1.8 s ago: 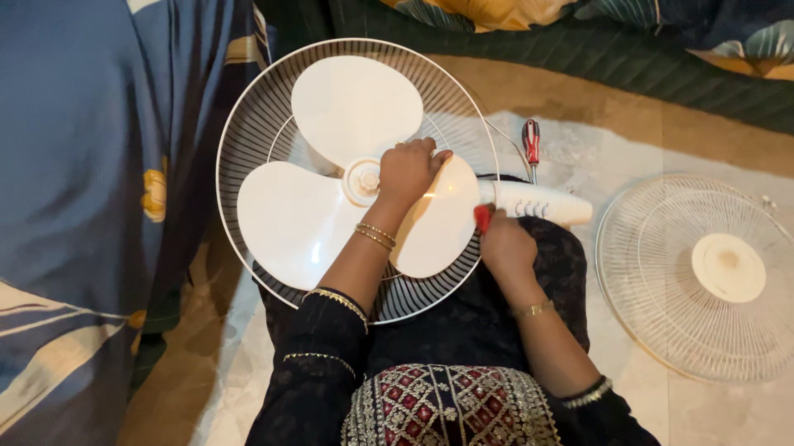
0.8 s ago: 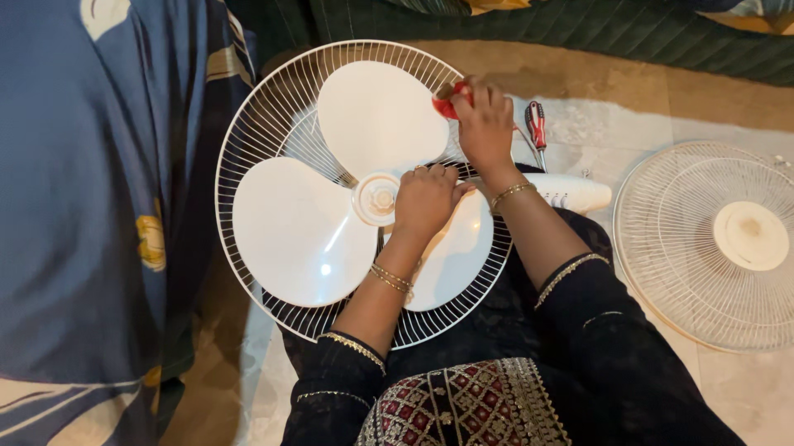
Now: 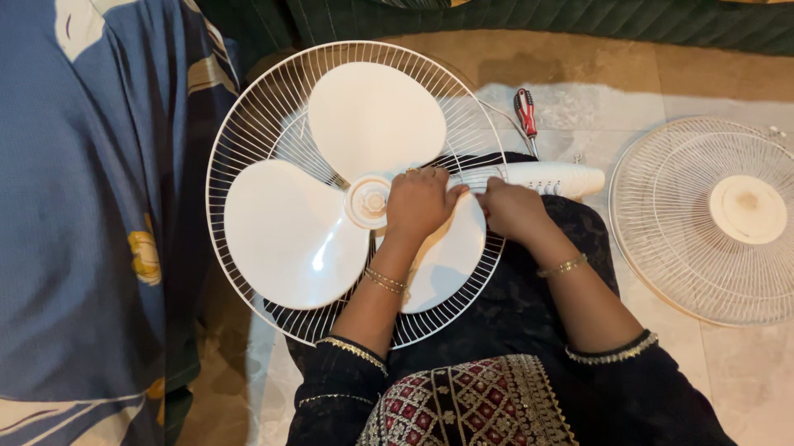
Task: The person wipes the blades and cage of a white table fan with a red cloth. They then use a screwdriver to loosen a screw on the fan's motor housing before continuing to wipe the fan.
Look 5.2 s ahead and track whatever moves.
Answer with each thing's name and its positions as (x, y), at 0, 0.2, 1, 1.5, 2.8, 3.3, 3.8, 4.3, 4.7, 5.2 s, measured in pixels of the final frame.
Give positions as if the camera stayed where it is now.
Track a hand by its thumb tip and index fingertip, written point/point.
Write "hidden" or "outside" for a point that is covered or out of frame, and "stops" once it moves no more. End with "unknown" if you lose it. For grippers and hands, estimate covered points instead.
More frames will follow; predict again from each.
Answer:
red cloth: (483, 202) (484, 247) (432, 81) (471, 135) (496, 272) (452, 103) (452, 145) (513, 192) (479, 113) (503, 191)
left hand: (466, 187)/(439, 187) (469, 192)/(441, 198) (459, 178)/(451, 159) (459, 197)/(448, 203) (426, 200)/(412, 179) (414, 191)/(402, 179) (410, 188)/(399, 179) (413, 198)/(404, 189) (413, 200)/(405, 190) (404, 181)/(392, 174)
right hand: (484, 213)/(482, 214) (491, 241)/(485, 241) (442, 101)/(427, 79) (473, 148)/(475, 135) (498, 277)/(503, 275) (472, 113)/(449, 92) (461, 153)/(453, 145) (511, 188)/(496, 185) (481, 117)/(482, 94) (503, 203)/(509, 208)

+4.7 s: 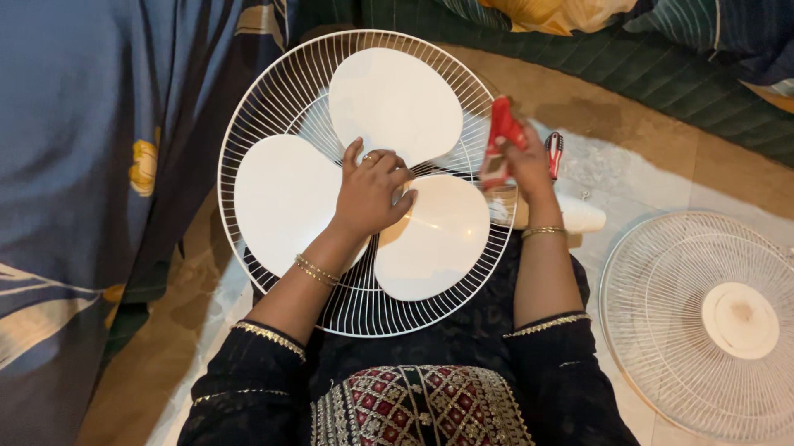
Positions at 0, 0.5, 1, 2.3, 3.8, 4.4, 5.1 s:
red cloth: (502, 136) (501, 219) (527, 197) (507, 145) (483, 148) (507, 132) (498, 133)
left hand: (411, 192)/(407, 180) (409, 171)/(400, 161) (408, 194)/(402, 182) (409, 190)/(403, 181) stops
right hand: (503, 141)/(512, 120) (497, 230)/(501, 237) (526, 210)/(533, 191) (509, 157)/(511, 128) (490, 143)/(488, 139) (524, 128)/(520, 127) (521, 124)/(508, 119)

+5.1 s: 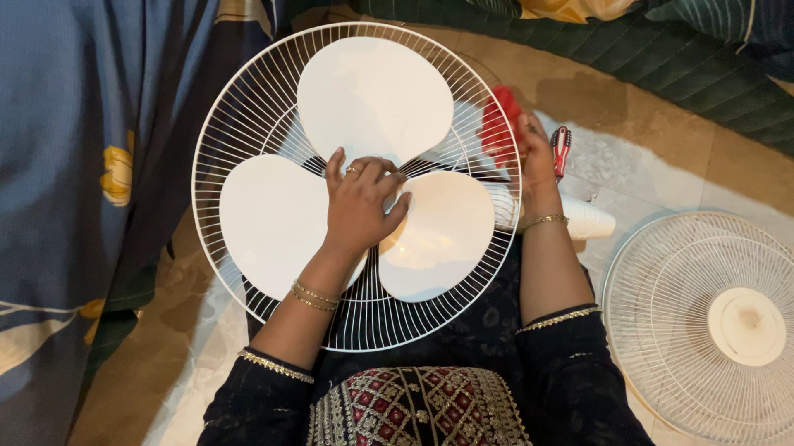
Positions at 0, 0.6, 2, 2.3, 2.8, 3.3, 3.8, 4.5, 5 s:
white table fan: (365, 197) (362, 197) (356, 202) (360, 196) (359, 185) (359, 188) (361, 186) (360, 189) (348, 170)
red cloth: (500, 125) (543, 117) (484, 126) (507, 175) (493, 237) (500, 182) (473, 92) (486, 124) (503, 189)
left hand: (406, 194)/(401, 182) (405, 194)/(401, 184) (401, 184)/(391, 172) (409, 186)/(401, 169) (404, 194)/(399, 179) (406, 194)/(403, 178) (406, 185)/(402, 174) (409, 184)/(402, 171) (397, 174)/(391, 161)
right hand: (525, 117)/(511, 110) (558, 125)/(569, 89) (484, 125)/(500, 117) (501, 181)/(517, 173) (488, 234)/(508, 236) (499, 169)/(519, 171) (461, 86)/(475, 71) (484, 139)/(504, 143) (488, 212)/(495, 216)

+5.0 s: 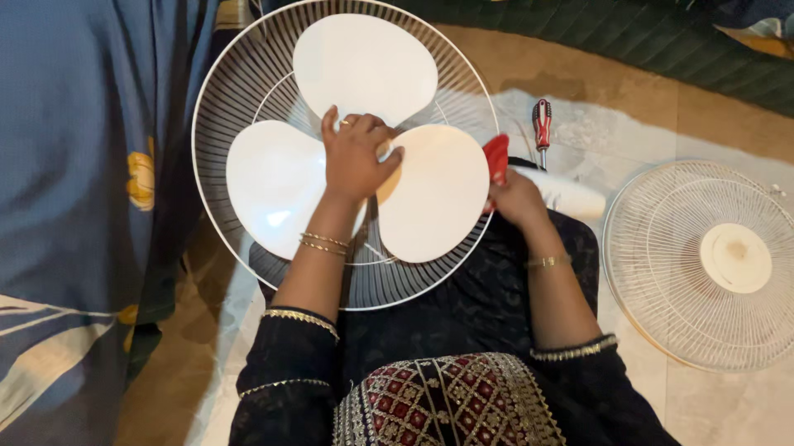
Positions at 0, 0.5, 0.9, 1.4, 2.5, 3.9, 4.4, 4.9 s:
white table fan: (355, 154) (354, 152) (358, 156) (363, 153) (369, 143) (373, 139) (375, 140) (374, 148)
red cloth: (496, 161) (495, 189) (569, 161) (561, 209) (417, 177) (441, 232) (455, 149) (435, 200)
left hand: (400, 151)/(393, 141) (398, 158)/(391, 147) (402, 161)/(398, 149) (400, 163)/(396, 151) (384, 147)/(382, 85) (384, 147)/(392, 94) (387, 149)/(393, 95) (386, 149)/(395, 115)
right hand: (486, 183)/(492, 188) (493, 208)/(496, 213) (577, 178)/(579, 184) (566, 241)/(554, 231) (424, 197)/(418, 166) (453, 243)/(451, 252) (455, 165)/(466, 141) (446, 217)/(441, 194)

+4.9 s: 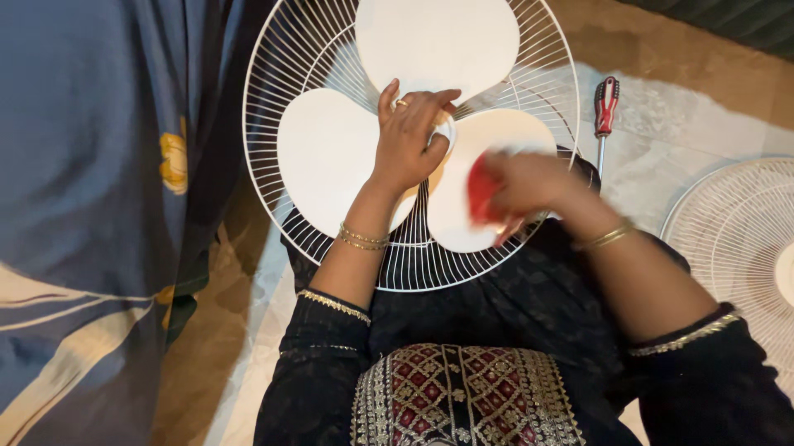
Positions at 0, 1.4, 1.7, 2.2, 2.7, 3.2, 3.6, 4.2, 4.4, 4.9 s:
red cloth: (485, 191) (495, 109) (461, 145) (465, 139) (464, 137) (463, 143) (463, 144) (464, 143) (465, 133) (491, 99)
left hand: (438, 134)/(454, 94) (418, 142)/(405, 109) (433, 147)/(406, 113) (422, 138)/(417, 111) (436, 133)/(407, 129) (432, 135)/(409, 108) (437, 131)/(405, 106) (437, 127)/(413, 114) (441, 122)/(412, 123) (442, 128)/(415, 121)
right hand: (495, 211)/(492, 184) (499, 128)/(509, 91) (462, 169)/(472, 128) (472, 159)/(472, 124) (471, 156)/(471, 122) (468, 164)/(472, 126) (470, 165)/(474, 127) (470, 166)/(473, 128) (469, 164)/(472, 130) (491, 118)/(496, 82)

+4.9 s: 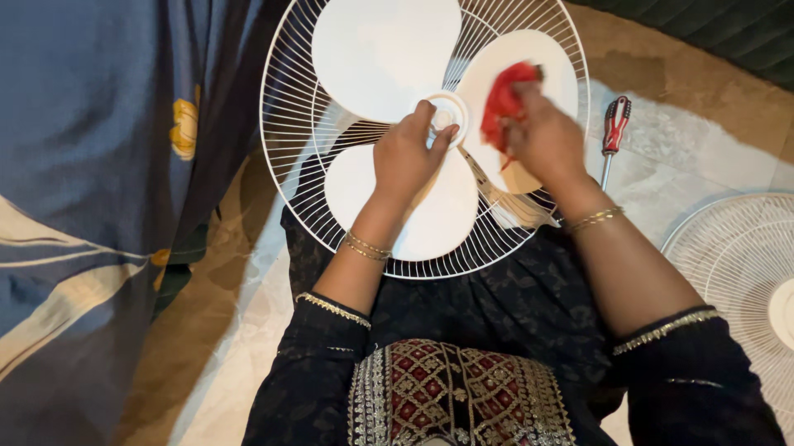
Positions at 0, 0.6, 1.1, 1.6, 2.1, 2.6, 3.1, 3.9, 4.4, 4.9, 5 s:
red cloth: (507, 104) (540, 56) (555, 60) (552, 71) (489, 99) (490, 97) (526, 96) (533, 109) stops
left hand: (456, 128)/(431, 119) (459, 134)/(438, 116) (458, 135)/(438, 115) (460, 134)/(440, 113) (458, 143)/(458, 116) (461, 142)/(451, 101) (457, 139)/(454, 106) (462, 145)/(458, 108) stops
right hand: (505, 123)/(514, 88) (538, 77)/(546, 43) (553, 76)/(567, 38) (551, 85)/(564, 50) (491, 123)/(496, 83) (493, 120)/(494, 83) (521, 85)/(548, 65) (527, 92)/(530, 51) stops

